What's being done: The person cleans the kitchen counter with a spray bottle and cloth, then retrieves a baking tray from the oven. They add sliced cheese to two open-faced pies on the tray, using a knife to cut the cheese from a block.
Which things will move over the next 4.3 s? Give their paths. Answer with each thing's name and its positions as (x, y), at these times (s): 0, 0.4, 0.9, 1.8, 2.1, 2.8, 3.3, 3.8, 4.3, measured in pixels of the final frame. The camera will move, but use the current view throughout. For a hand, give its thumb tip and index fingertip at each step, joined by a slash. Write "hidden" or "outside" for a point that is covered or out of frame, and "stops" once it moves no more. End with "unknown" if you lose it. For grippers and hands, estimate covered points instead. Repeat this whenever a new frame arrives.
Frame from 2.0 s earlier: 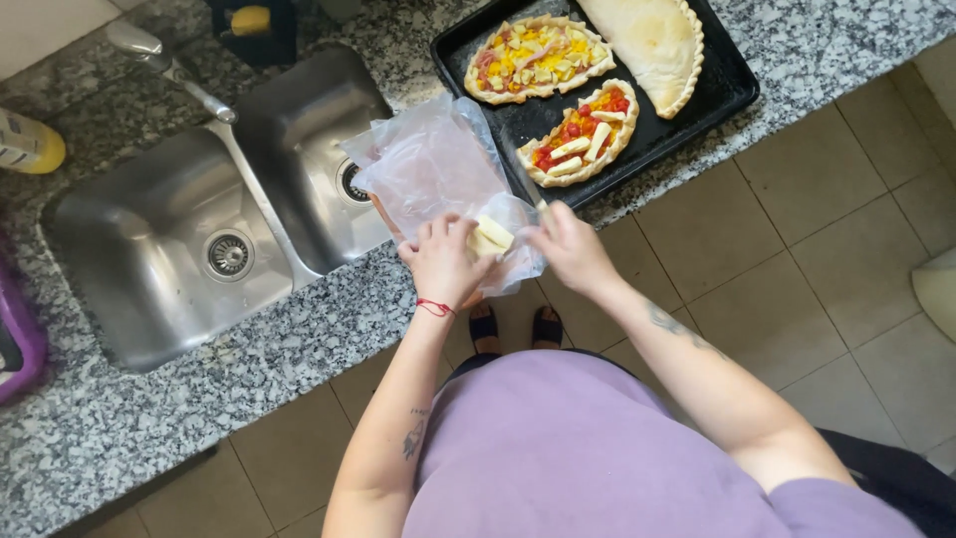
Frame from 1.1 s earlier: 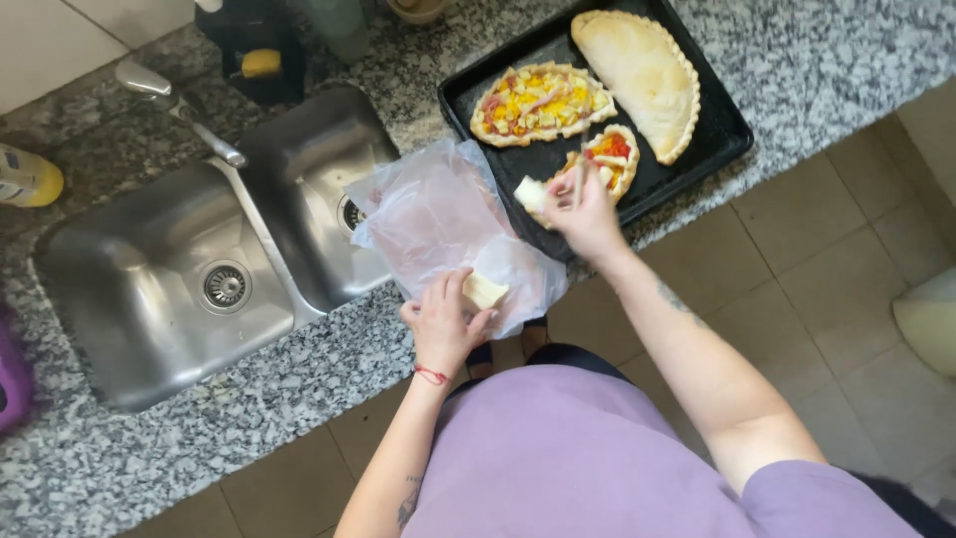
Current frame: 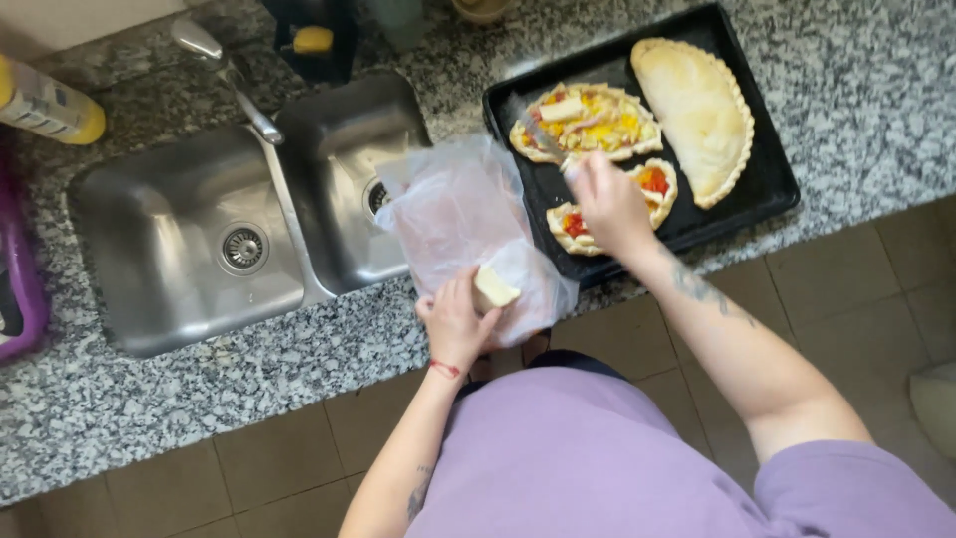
knife with white handle: (556, 151) (513, 298) (513, 304) (528, 296) (540, 282) (566, 238) (551, 255) hidden hidden
broad cheese slice: hidden hidden hidden (509, 268) (525, 253) (525, 252) (520, 244) (507, 263) (529, 277)
left hand: (499, 311)/(476, 269) (494, 305)/(471, 267) (491, 307)/(471, 272) (475, 306)/(482, 289) (497, 311)/(484, 277) (516, 250)/(509, 235) (507, 247)/(502, 238) (494, 263)/(491, 255) (512, 288)/(509, 274)
right hand: (571, 175)/(580, 171) (536, 329)/(520, 307) (533, 330)/(513, 305) (547, 312)/(536, 294) (562, 304)/(551, 282) (566, 271)/(565, 253) (521, 268)/(543, 263) (505, 288)/(526, 283) (527, 292)/(534, 303)

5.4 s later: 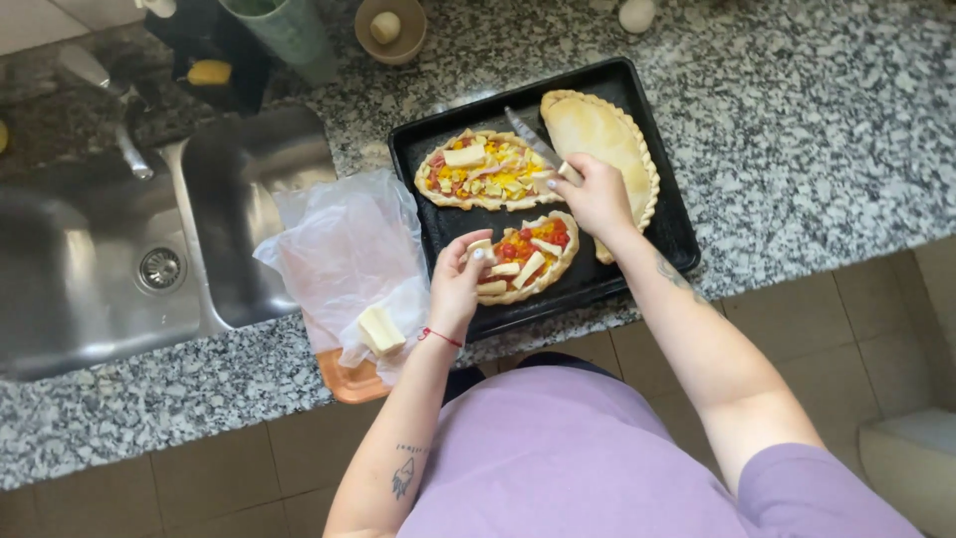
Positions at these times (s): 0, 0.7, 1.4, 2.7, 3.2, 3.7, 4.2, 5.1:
knife with white handle: (547, 151) (592, 149) (533, 146) (387, 353) (397, 346) (398, 343) (398, 348) (442, 347)
square cheese piece: (481, 251) (489, 161) (500, 163) stops
triangular cheese piece: hidden hidden hidden hidden hidden hidden (382, 387) (402, 377)
left hand: (483, 249)/(486, 229) (503, 166)/(495, 157) (409, 199)/(401, 177) (385, 353)/(366, 315) (385, 352)/(366, 319) (389, 353)/(378, 319) (365, 346)/(348, 307) (406, 372)/(407, 363)
right hand: (545, 185)/(554, 165) (587, 176)/(598, 153) (545, 175)/(542, 146) (406, 382)/(390, 359) (421, 373)/(400, 346) (424, 370)/(403, 347) (425, 378)/(408, 356) (443, 358)/(439, 353)

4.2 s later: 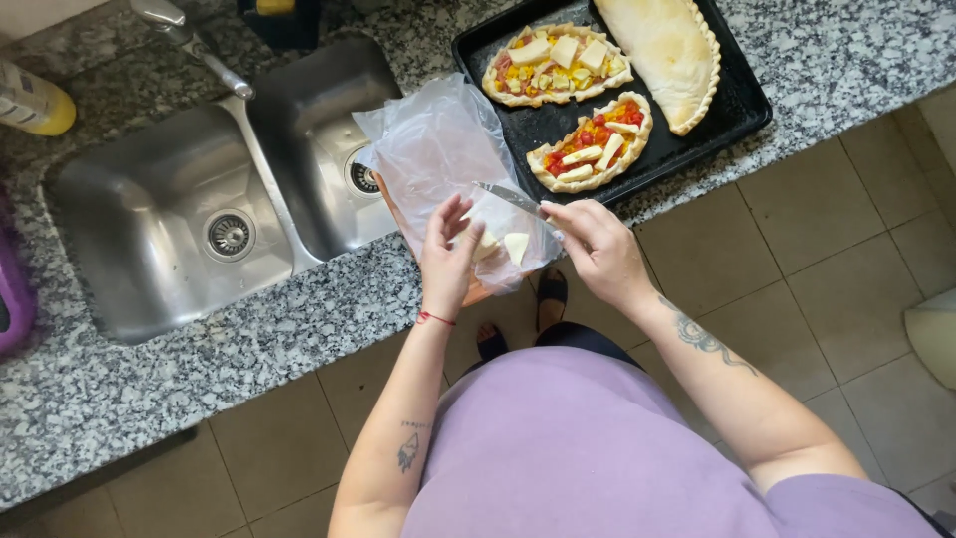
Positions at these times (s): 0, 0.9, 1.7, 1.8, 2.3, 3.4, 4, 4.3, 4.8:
knife with white handle: (527, 205) (549, 222) (614, 181) (623, 172) (715, 100) (644, 88) (644, 104) (545, 217) (509, 239)
triangular cheese piece: (517, 247) (530, 240) (604, 205) (613, 196) (690, 116) (630, 106) stops
left hand: (481, 226)/(456, 194) (517, 254)/(518, 244) (589, 201)/(593, 192) (594, 189)/(595, 180) (595, 121)/(591, 115) (552, 146)/(548, 135) (464, 249)/(454, 208) (475, 253)/(482, 227) (482, 253)/(471, 231)
right hand: (556, 231)/(540, 208) (554, 231)/(545, 231) (592, 201)/(594, 199) (602, 192)/(602, 190) (686, 124)/(696, 118) (638, 111)/(650, 104) (661, 131)/(656, 95) (569, 235)/(550, 216) (542, 264)/(521, 247)

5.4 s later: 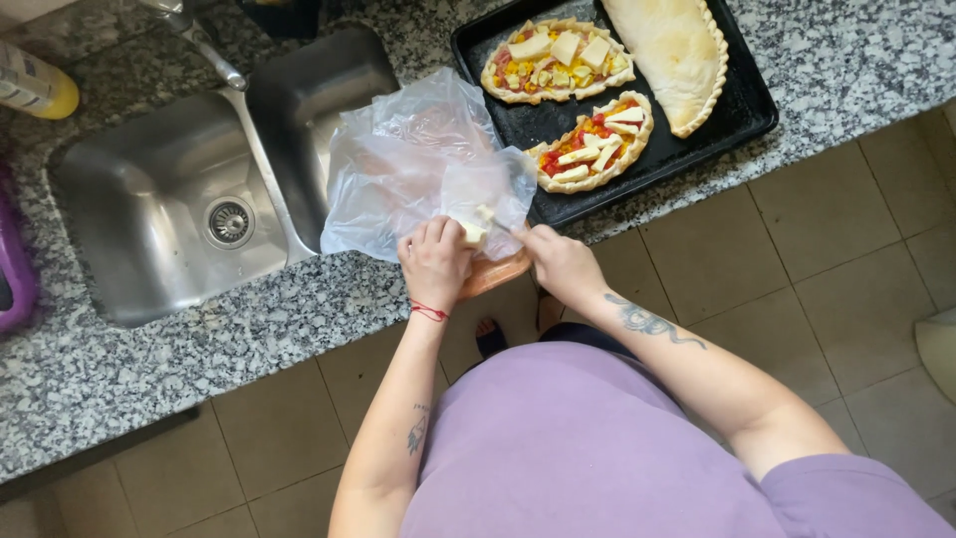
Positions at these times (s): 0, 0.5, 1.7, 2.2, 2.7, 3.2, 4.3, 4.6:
knife with white handle: (509, 230) (530, 223) (612, 165) (582, 178) (506, 243) (507, 247) (498, 224) (498, 230)
small cheese chunk: (484, 214) (507, 221) (553, 166) stops
left hand: (471, 254)/(459, 238) (511, 220)/(513, 201) (543, 160)/(545, 149) (446, 229)/(435, 205) (442, 237)/(449, 224) (452, 252)/(440, 216) (489, 238)/(463, 207) (487, 241)/(463, 210)
right hand: (539, 255)/(516, 234) (573, 243)/(551, 233) (644, 194)/(629, 180) (608, 202)/(594, 182) (542, 261)/(524, 247) (539, 260)/(522, 249) (523, 250)/(503, 228) (526, 260)/(501, 234)

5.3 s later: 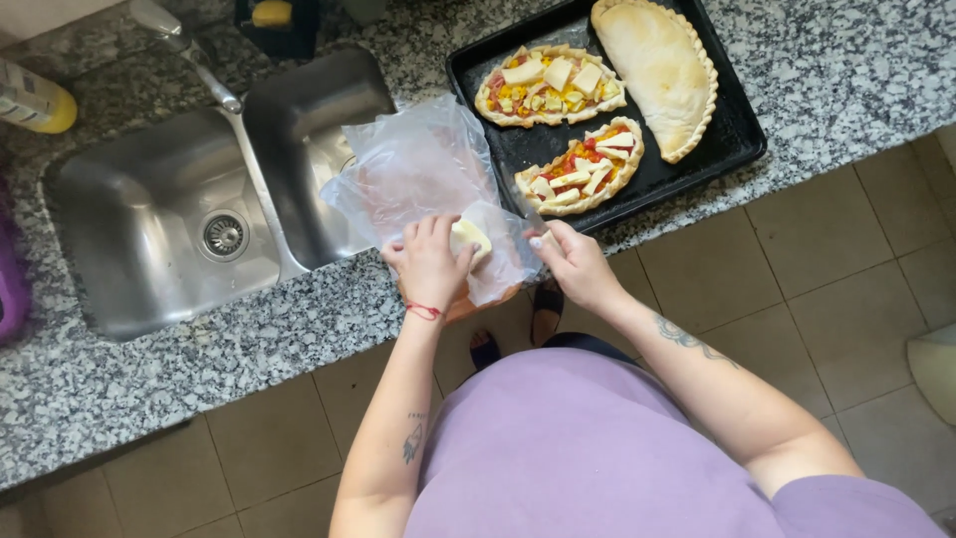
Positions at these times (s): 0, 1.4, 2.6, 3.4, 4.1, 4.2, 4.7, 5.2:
knife with white handle: (532, 218) (561, 159) (637, 134) (497, 229) (471, 226) (478, 208) (473, 197) (453, 199)
block of cheese: (469, 241) (469, 256) (467, 243) (451, 256) (458, 259) (462, 247) (469, 246) (454, 241)
large translucent plastic bag: (415, 176) (415, 176) (415, 176) (415, 176) (406, 194) (412, 210) (436, 234) (325, 301)
small plastic cheese wrapper: (496, 251) (496, 251) (496, 251) (453, 269) (450, 267) (450, 259) (454, 259) (441, 253)
narrow cheese strip: (539, 239) (517, 205) (509, 100) stops
left hand: (474, 255)/(457, 218) (499, 258)/(471, 204) (471, 109)/(455, 75) (369, 231)/(340, 212) (448, 257)/(443, 253) (437, 245)/(434, 244) (438, 252)/(424, 227) (305, 271)/(295, 263)
right hand: (533, 242)/(532, 231) (523, 202)/(549, 178) (607, 178)/(625, 166) (474, 265)/(486, 244) (469, 272)/(462, 221) (468, 259)/(473, 221) (460, 252)/(476, 214) (452, 250)/(466, 219)

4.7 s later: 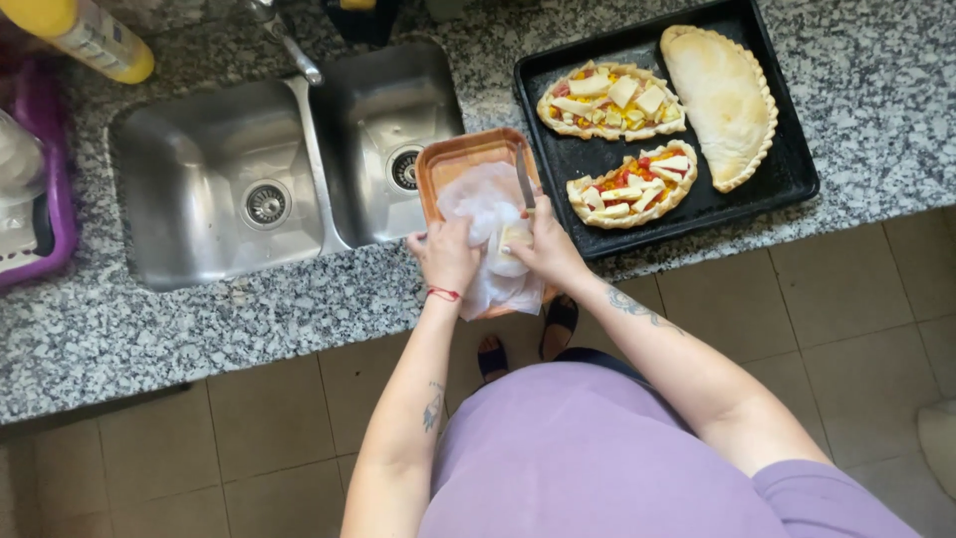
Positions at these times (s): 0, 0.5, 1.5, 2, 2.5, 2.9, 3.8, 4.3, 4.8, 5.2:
knife with white handle: (527, 191) (504, 192) outside outside outside outside outside hidden hidden hidden
block of cheese: (514, 239) (498, 234) outside outside outside outside outside hidden hidden hidden
large translucent plastic bag: (481, 224) (379, 268) (444, 375) outside outside outside outside outside (550, 518) (579, 424)
small plastic cheese wrapper: (508, 247) (492, 240) outside outside outside outside outside hidden hidden hidden
wooden serving tray: (484, 220) (484, 220) (478, 245) (414, 441) outside outside outside hidden hidden hidden
orange cloth: hidden hidden hidden outside outside outside outside outside (569, 470) (614, 394)
left hand: (478, 243)/(469, 216) (358, 238)/(350, 229) (459, 334)/(440, 318) (447, 526)/(422, 511) outside outside outside outside (531, 500)/(539, 492) (592, 420)/(599, 420)
right hand: (505, 244)/(527, 209) (495, 241)/(514, 213) (546, 303)/(549, 303) (517, 436)/(507, 410) outside outside outside outside (554, 496)/(566, 469) (615, 396)/(616, 385)

